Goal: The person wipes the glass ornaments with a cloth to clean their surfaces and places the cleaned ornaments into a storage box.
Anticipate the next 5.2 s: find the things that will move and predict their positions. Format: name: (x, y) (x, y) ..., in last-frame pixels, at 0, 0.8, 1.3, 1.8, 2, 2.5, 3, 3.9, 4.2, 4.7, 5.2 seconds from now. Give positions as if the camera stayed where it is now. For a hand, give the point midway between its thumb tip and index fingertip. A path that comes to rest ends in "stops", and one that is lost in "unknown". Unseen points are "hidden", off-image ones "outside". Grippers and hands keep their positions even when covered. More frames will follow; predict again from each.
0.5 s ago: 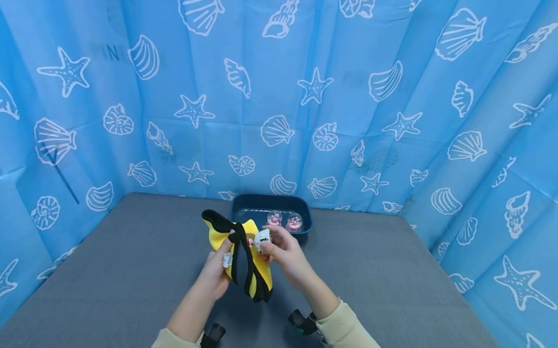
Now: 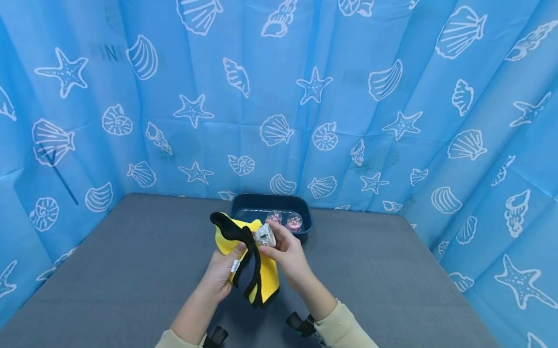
yellow cloth with black trim: (246, 256) (237, 246) (238, 242) (246, 249) (244, 250) (237, 248) (241, 248) (232, 246) stops
snow globe with white base and red figure: (262, 238) (277, 233) (267, 241) (266, 255) (264, 257) (261, 256) (264, 250) (262, 249) (264, 248) (263, 255) (260, 252)
left hand: (251, 239) (240, 233) (245, 233) (256, 237) (251, 239) (241, 233) (252, 235) (230, 229) (240, 230) (247, 237) (232, 233)
right hand: (267, 233) (288, 220) (277, 230) (262, 241) (259, 245) (261, 249) (264, 244) (263, 248) (267, 248) (257, 253) (262, 253)

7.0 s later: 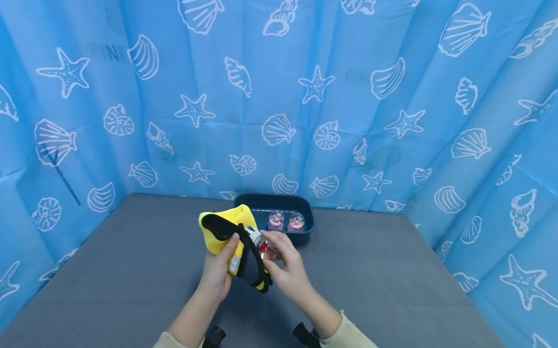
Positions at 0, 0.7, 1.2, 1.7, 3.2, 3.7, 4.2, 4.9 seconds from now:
yellow cloth with black trim: (235, 241) (230, 241) (237, 242) (233, 248) (241, 250) (236, 247) (241, 250) (243, 250)
snow globe with white base and red figure: (262, 246) (258, 244) (262, 247) (258, 253) (272, 247) stops
left hand: (241, 229) (234, 229) (248, 230) (236, 229) (254, 236) (245, 234) (249, 236) (250, 235)
right hand: (263, 247) (262, 245) (263, 249) (260, 254) (281, 237) stops

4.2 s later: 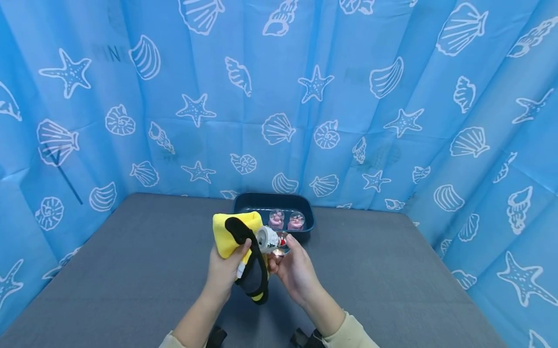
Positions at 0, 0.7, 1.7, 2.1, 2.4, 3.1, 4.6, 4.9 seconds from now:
yellow cloth with black trim: (242, 248) (244, 249) (242, 228) (251, 230) (249, 227) (248, 230) (244, 240) (229, 243)
snow globe with white base and red figure: (274, 242) (273, 243) (274, 226) (272, 223) (271, 218) (272, 220) (265, 217) (271, 209)
left hand: (249, 234) (250, 234) (245, 214) (256, 215) (249, 211) (247, 214) (231, 225) (216, 226)
right hand: (283, 235) (284, 235) (281, 218) (282, 210) (282, 209) (282, 209) (275, 208) (279, 197)

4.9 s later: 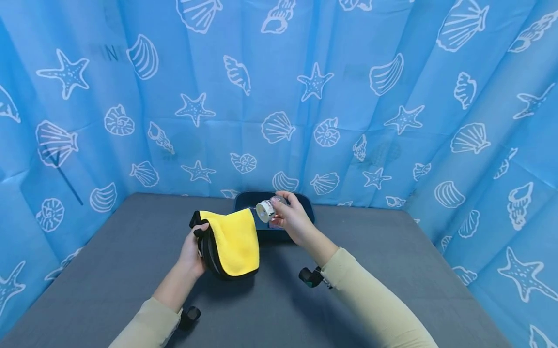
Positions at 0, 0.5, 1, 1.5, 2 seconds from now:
yellow cloth with black trim: (229, 243) (212, 254) (206, 259) (204, 260) (200, 256)
snow globe with white base and red figure: (271, 208) (263, 207) (255, 212) (253, 216) (254, 217)
left hand: (216, 226) (202, 233) (191, 239) (194, 239) (191, 227)
right hand: (279, 196) (266, 201) (258, 208) (256, 213) (258, 214)

